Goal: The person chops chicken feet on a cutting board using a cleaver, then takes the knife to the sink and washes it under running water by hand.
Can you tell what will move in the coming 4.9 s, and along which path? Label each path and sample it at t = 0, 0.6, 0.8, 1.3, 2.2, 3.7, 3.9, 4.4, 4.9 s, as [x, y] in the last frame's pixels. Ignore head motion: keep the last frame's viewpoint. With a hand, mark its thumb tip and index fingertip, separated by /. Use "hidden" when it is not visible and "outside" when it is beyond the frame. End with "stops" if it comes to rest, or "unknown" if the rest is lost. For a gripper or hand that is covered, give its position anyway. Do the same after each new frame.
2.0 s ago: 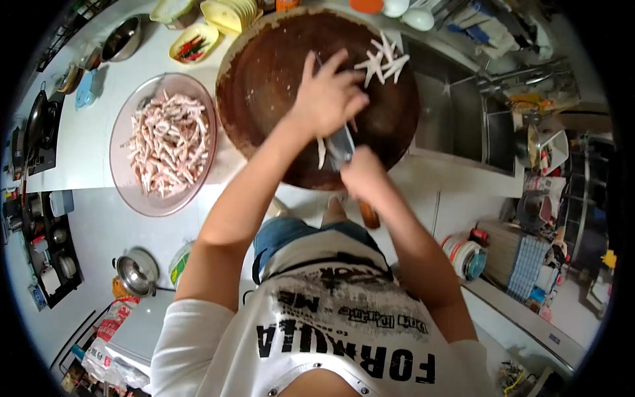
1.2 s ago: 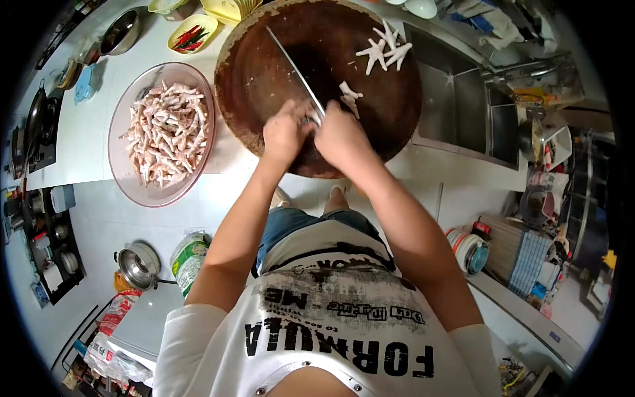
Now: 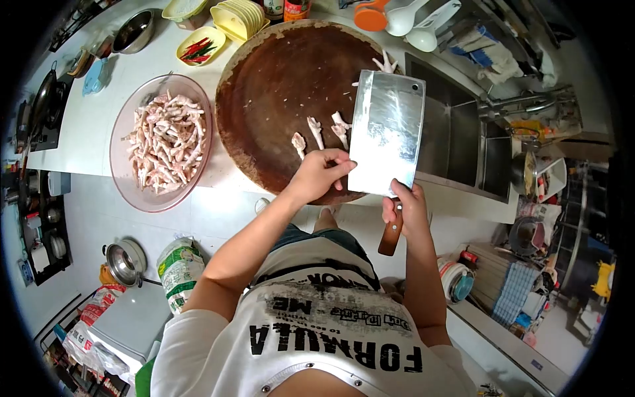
steel cleaver with wooden handle: [387, 134] [485, 183] [482, 187] [372, 155] [439, 127] [349, 131] [339, 121] [362, 95] [362, 148]
partly chopped chicken foot: [315, 132] [315, 132] [315, 132] [342, 126] hidden hidden hidden hidden hidden
pale raw chicken foot: [370, 86] [370, 86] [370, 86] [370, 86] [370, 86] [334, 147] [334, 146] [355, 136] [326, 142]
left hand: [353, 165]/[351, 168] [465, 136]/[466, 135] [439, 145]/[436, 143] [356, 135]/[343, 107] [195, 95]/[193, 97] [333, 147]/[322, 155] [335, 149]/[324, 155] [355, 140]/[346, 143] [325, 143]/[313, 147]
right hand: [392, 181]/[389, 190] [479, 219]/[474, 217] [478, 217]/[469, 219] [385, 187]/[385, 194] [444, 168]/[438, 178] [372, 185]/[377, 187] [364, 170]/[370, 172] [387, 162]/[389, 170] [385, 194]/[390, 202]

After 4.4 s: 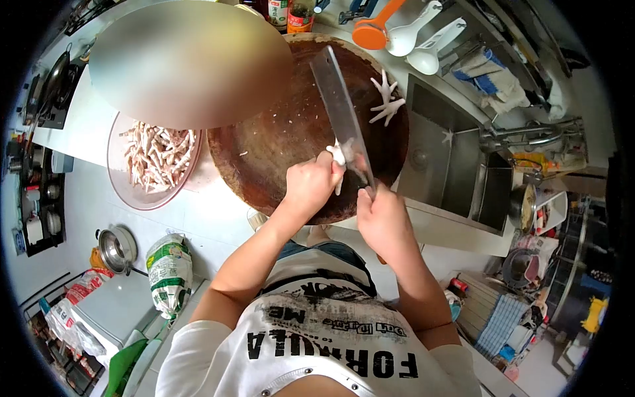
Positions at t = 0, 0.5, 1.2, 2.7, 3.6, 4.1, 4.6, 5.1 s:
steel cleaver with wooden handle: [343, 119] [343, 172] [325, 170] [334, 170] [187, 136] [460, 187] [469, 220] [361, 162]
pale raw chicken foot: [337, 159] [312, 161] [312, 166] [289, 154] hidden hidden hidden hidden
pale raw chicken foot: [387, 110] [387, 110] [387, 110] [387, 110] [387, 110] [387, 110] [381, 105] [294, 144]
left hand: [336, 163]/[326, 166] [310, 163]/[298, 165] [300, 166]/[292, 167] [288, 157]/[279, 155] [145, 130]/[144, 105] [297, 104]/[289, 96] [384, 118]/[372, 111] [294, 154]/[278, 148]
right hand: [361, 191]/[365, 199] [361, 221]/[366, 230] [338, 230]/[341, 224] [351, 219]/[356, 232] [221, 196]/[230, 208] [446, 224]/[441, 230] [456, 246]/[451, 248] [370, 214]/[368, 220]

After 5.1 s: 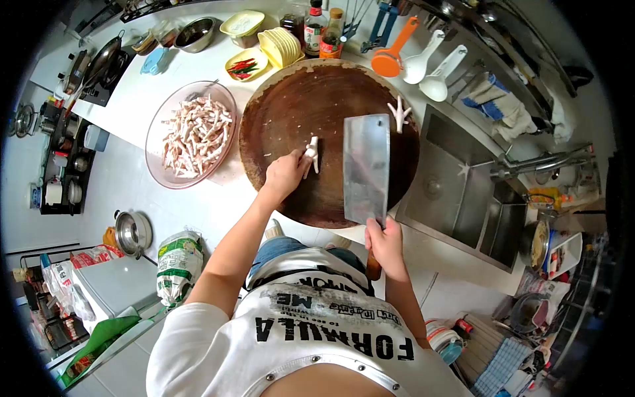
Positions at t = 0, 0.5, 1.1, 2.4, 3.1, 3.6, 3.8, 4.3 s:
steel cleaver with wooden handle: [366, 171] [339, 164] [327, 154] [312, 129] [364, 148] [344, 160] [323, 163] [313, 141]
pale raw chicken foot: [312, 153] [315, 160] [314, 158] [317, 162] [310, 166] stops
right hand: [370, 219]/[368, 226] [345, 214]/[345, 214] [338, 202]/[341, 205] [331, 174]/[337, 179] [372, 196]/[371, 207] [345, 213]/[346, 218] [327, 210]/[331, 216] [316, 187]/[320, 193]

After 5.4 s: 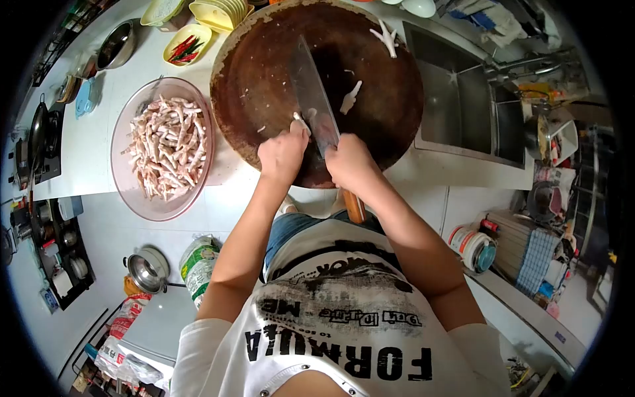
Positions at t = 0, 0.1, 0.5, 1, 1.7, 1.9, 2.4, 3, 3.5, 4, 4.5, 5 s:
steel cleaver with wooden handle: [315, 99] [314, 101] [331, 100] [293, 109] [306, 128] [305, 128] [311, 120] [357, 96] [428, 107] [442, 92] [423, 84] [397, 86]
pale raw chicken foot: [301, 124] [301, 131] [301, 136] [297, 133] [291, 131] [291, 131] [298, 150] [300, 157] [297, 144] stops
cut chicken foot piece: [350, 98] [350, 98] [350, 98] [350, 98] [350, 98] [350, 98] [350, 98] [350, 98] [350, 98] [351, 87] [385, 108] [357, 122]
left hand: [303, 132]/[295, 137] [298, 134]/[289, 139] [288, 137]/[276, 142] [291, 138]/[283, 137] [333, 84]/[324, 57] [329, 85]/[315, 58] [291, 134]/[287, 127] [291, 150]/[292, 144] [351, 156]/[337, 148] [345, 103]/[333, 95] [381, 125]/[375, 129] [346, 142]/[349, 145]
right hand: [328, 149]/[333, 157] [329, 153]/[335, 161] [349, 161]/[353, 166] [320, 167]/[326, 170] [309, 155]/[316, 158] [310, 157]/[317, 159] [324, 173]/[332, 181] [359, 138]/[359, 147] [427, 142]/[427, 149] [448, 129]/[445, 134] [437, 120]/[434, 126] [415, 125]/[413, 132]

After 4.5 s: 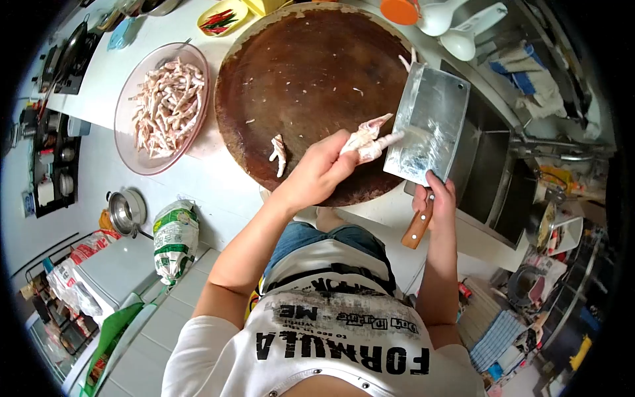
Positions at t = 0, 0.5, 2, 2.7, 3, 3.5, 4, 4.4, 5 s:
steel cleaver with wooden handle: [429, 127] [397, 121] [364, 127] [427, 126] [469, 163] [463, 161] [394, 126] [383, 140] [321, 151]
pale raw chicken foot: [279, 154] [279, 154] [269, 142] hidden hidden hidden hidden hidden hidden
pale raw chicken foot: [408, 62] [408, 62] [408, 62] [408, 62] [413, 66] [361, 91] [295, 141] [306, 149] [315, 156]
cut chicken foot piece: [367, 139] [319, 145] hidden hidden hidden hidden hidden hidden hidden
left hand: [355, 156]/[349, 157] [301, 162]/[307, 166] [267, 155]/[260, 151] [218, 103]/[217, 100] [423, 94]/[408, 74] [371, 98]/[360, 85] [277, 148]/[275, 142] [306, 156]/[294, 144] [309, 151]/[300, 148]
right hand: [429, 170]/[424, 176] [401, 168]/[397, 174] [365, 173]/[362, 181] [418, 171]/[414, 180] [455, 200]/[451, 205] [455, 201]/[449, 203] [389, 184]/[385, 191] [376, 202]/[372, 216] [342, 212]/[349, 215]

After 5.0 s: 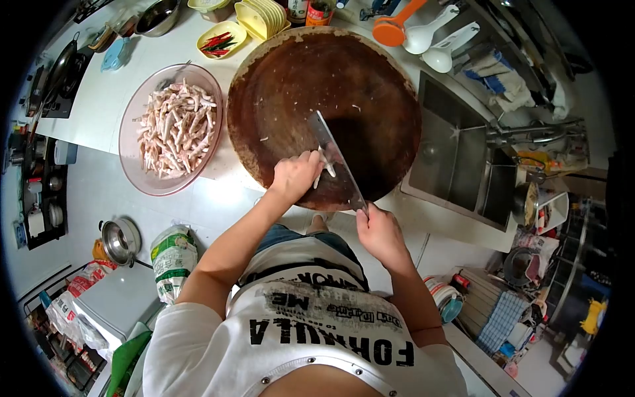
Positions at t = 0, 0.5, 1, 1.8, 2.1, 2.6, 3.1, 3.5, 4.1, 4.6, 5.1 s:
steel cleaver with wooden handle: [336, 161] [309, 128] [320, 103] [332, 145] [325, 125] [336, 109] [345, 139] [326, 148] [323, 142] [303, 126] [276, 77]
pale raw chicken foot: [324, 167] [325, 160] [333, 147] [315, 149] [318, 156] [327, 153] [311, 159] [310, 163] [310, 158] [307, 147] [299, 142]
left hand: [321, 163]/[312, 161] [317, 162]/[310, 162] [323, 144]/[318, 145] [312, 151]/[303, 155] [314, 152]/[305, 154] [321, 150]/[314, 154] [306, 158]/[297, 162] [302, 153]/[301, 145] [304, 149]/[304, 147] [297, 141]/[297, 138] [341, 109]/[339, 74]
right hand: [360, 210]/[364, 213] [337, 172]/[345, 178] [344, 158]/[349, 166] [335, 196]/[339, 204] [329, 181]/[332, 188] [336, 167]/[341, 178] [352, 200]/[355, 201] [331, 209]/[335, 203] [334, 185]/[339, 191] [318, 160]/[324, 163] [310, 141]/[316, 143]

